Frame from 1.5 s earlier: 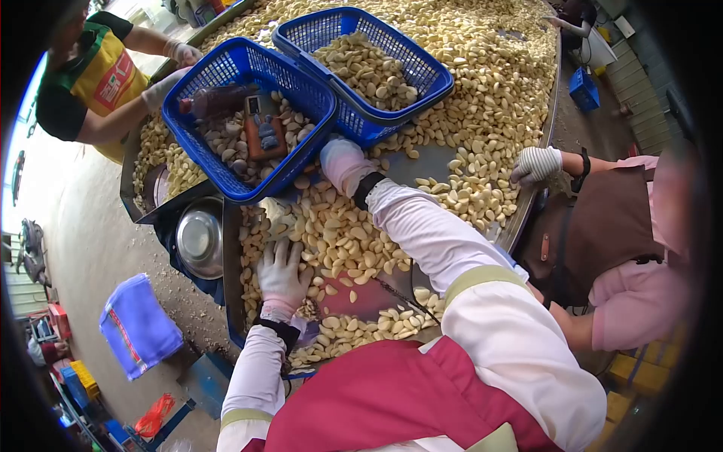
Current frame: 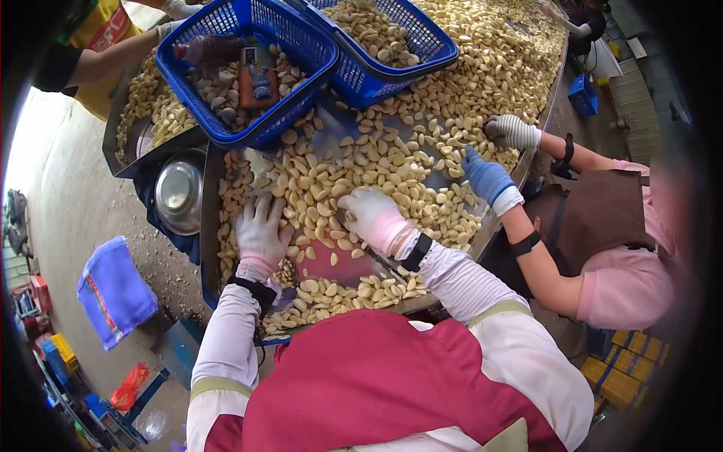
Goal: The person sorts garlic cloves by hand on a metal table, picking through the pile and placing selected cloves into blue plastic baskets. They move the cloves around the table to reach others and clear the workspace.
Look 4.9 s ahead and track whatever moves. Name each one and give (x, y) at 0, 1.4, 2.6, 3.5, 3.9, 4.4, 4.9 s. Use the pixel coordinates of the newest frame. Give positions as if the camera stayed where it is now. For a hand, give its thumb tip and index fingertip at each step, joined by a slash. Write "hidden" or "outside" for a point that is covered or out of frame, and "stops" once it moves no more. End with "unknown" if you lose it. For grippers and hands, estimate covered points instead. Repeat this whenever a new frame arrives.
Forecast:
loose peeled garlic cloves: (322, 206) (370, 213) (320, 233) (332, 244) (339, 243) (341, 235) (331, 245)
left hand: (287, 229)/(279, 200) (349, 244)/(351, 220) (292, 239)/(283, 200) (320, 256)/(321, 249) (349, 268)/(346, 268) (336, 250)/(335, 244) (295, 270)/(295, 268)
right hand: (350, 221)/(344, 206) (395, 260)/(393, 249) (342, 255)/(344, 245) (352, 265)/(347, 258) (360, 232)/(354, 233) (351, 252)/(351, 253) (356, 265)/(357, 262)

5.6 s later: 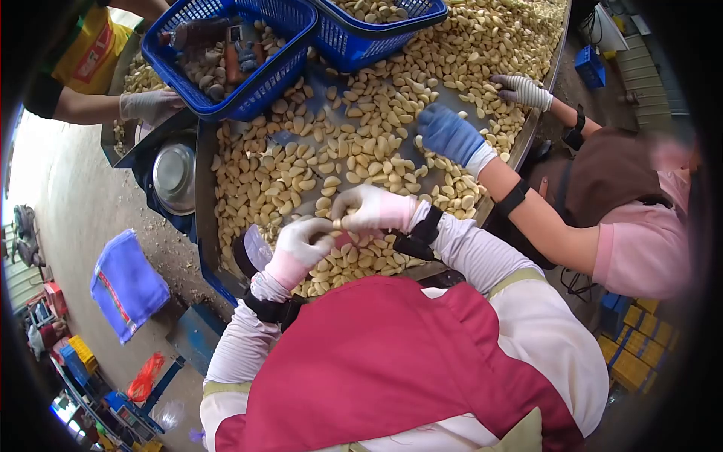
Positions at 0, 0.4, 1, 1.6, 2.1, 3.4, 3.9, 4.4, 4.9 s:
loose peeled garlic cloves: (325, 209) (328, 210) (311, 192) (321, 184) (316, 184) (332, 181) (340, 170) (323, 180) (314, 185)
small handful of garlic cloves: hidden (367, 236) (341, 139) outside hidden hidden hidden hidden hidden
left hand: (329, 238)/(329, 235) (337, 261)/(333, 255) (279, 175)/(272, 163) (280, 184)/(276, 171) (280, 185)/(275, 173) (290, 141)/(284, 142) (339, 181)/(334, 144) (287, 172)/(280, 152) (278, 129)/(283, 119)
right hand: (341, 228)/(336, 227) (343, 221)/(344, 229) (307, 156)/(307, 152) outside (333, 156)/(334, 150) (320, 54)/(325, 40) (360, 175)/(363, 168) (367, 139)/(357, 132) (337, 155)/(331, 147)

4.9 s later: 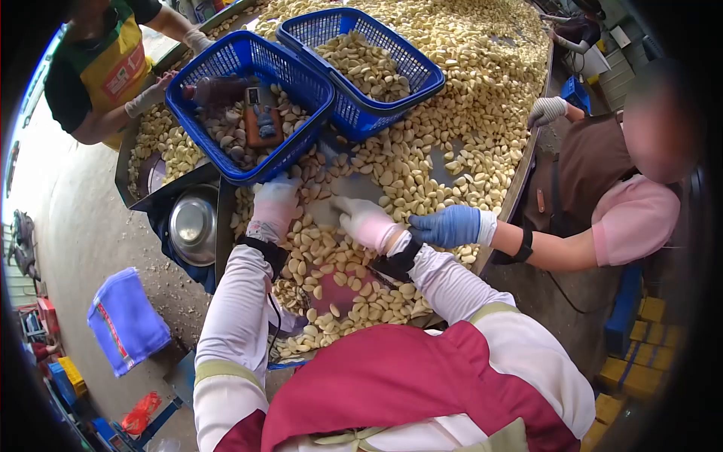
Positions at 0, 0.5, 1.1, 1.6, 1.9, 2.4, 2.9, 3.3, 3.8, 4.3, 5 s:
loose peeled garlic cloves: (328, 246) (324, 261) (317, 258) (316, 267) (343, 259) (363, 249) (339, 262) (334, 275) (352, 277) (349, 281) (349, 271)
left hand: (294, 193)/(299, 183) (301, 230)/(299, 224) (281, 255)/(280, 244) (316, 295)/(315, 292) (361, 323)/(359, 316) (356, 289)/(358, 270) (309, 257)/(312, 227) (310, 270)/(311, 258) (341, 281)/(339, 278) (328, 280)/(325, 278) (361, 322)/(361, 318)
right hand: (348, 219)/(342, 211) (339, 252)/(335, 252) (312, 222)/(311, 220) (327, 240)/(323, 237) (342, 90)/(344, 71) (403, 266)/(398, 221) (350, 240)/(344, 223) (349, 266)/(345, 265) (380, 309)/(377, 307) (384, 295)/(380, 289) (379, 286)/(377, 271)

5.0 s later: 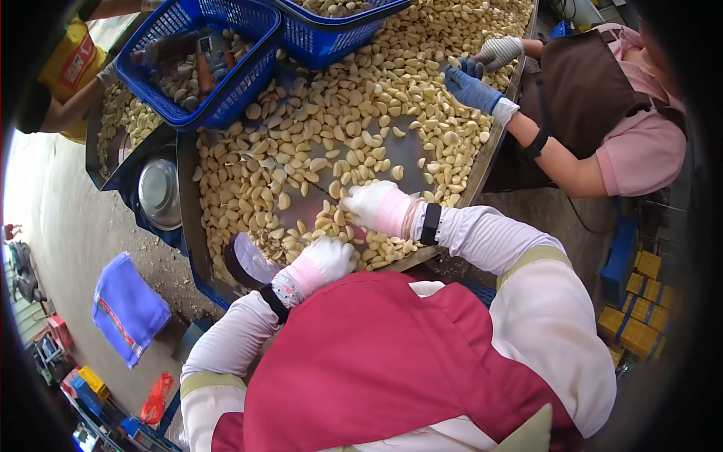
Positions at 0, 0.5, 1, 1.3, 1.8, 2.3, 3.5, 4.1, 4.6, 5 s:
loose peeled garlic cloves: (322, 209) (313, 206) (306, 208) (303, 199) (289, 200) (291, 199) (290, 184) (285, 201) (313, 202) (322, 204)
left hand: (341, 265)/(341, 261) (329, 254)/(330, 250) (300, 229)/(301, 227) (307, 223)/(307, 221) (263, 173)/(264, 170) (282, 194)/(282, 191) (272, 149)/(269, 138) (254, 181)/(253, 180) (272, 177)/(268, 174) (301, 180)/(298, 172)
right hand: (357, 223)/(353, 206) (340, 217)/(337, 212) (344, 214)/(338, 209) (331, 199)/(329, 199) (310, 215)/(306, 211) (295, 166)/(295, 161) (286, 149)/(283, 155) (279, 134)/(272, 138) (306, 174)/(305, 171) (337, 180)/(332, 175)

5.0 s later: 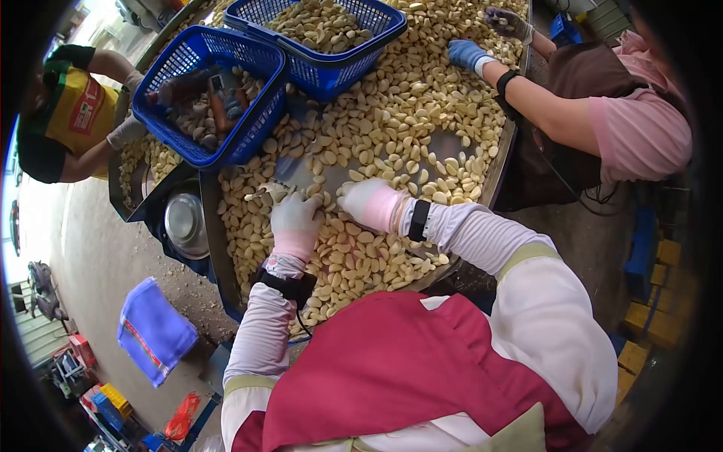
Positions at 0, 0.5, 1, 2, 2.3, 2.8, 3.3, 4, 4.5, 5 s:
loose peeled garlic cloves: (339, 237) (351, 217) (342, 226) (360, 236) (360, 236) (360, 236) (360, 236) (334, 220) (325, 220) (325, 220)
pale garlic clove: hidden hidden hidden (330, 225) (318, 210) (332, 204) (348, 198) hidden hidden hidden
left hand: (320, 211)/(317, 203) (387, 241)/(389, 232) (334, 249)/(336, 240) (330, 216)/(338, 220) (303, 195)/(314, 201) (324, 181)/(328, 179) (354, 193)/(354, 179) (283, 232)/(270, 196) (276, 223)/(258, 191) (329, 244)/(327, 245)
right hand: (354, 208)/(349, 203) (355, 198)/(352, 198) (353, 220)/(351, 224) (325, 221)/(333, 217) (318, 195)/(323, 210) (337, 190)/(340, 202) (349, 183)/(352, 208) (362, 164)/(352, 141) (279, 91)/(271, 77) (356, 227)/(342, 220)

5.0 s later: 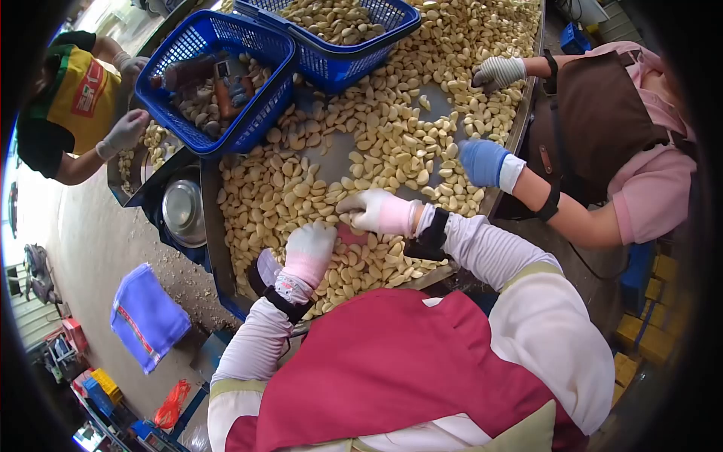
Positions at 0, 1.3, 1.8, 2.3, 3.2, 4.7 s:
loose peeled garlic cloves: (328, 215) (313, 210) (310, 202) (297, 232) (345, 200) (326, 204)
left hand: (329, 239)/(327, 239) (310, 220)/(315, 218) (290, 263)/(275, 212) (284, 285)/(281, 267) (340, 230)/(338, 205) (292, 245)/(285, 208)
right hand: (358, 223)/(344, 214) (322, 220)/(325, 226) (393, 208)/(335, 166) (296, 190)/(290, 186) (396, 207)/(392, 195) (374, 218)/(349, 171)

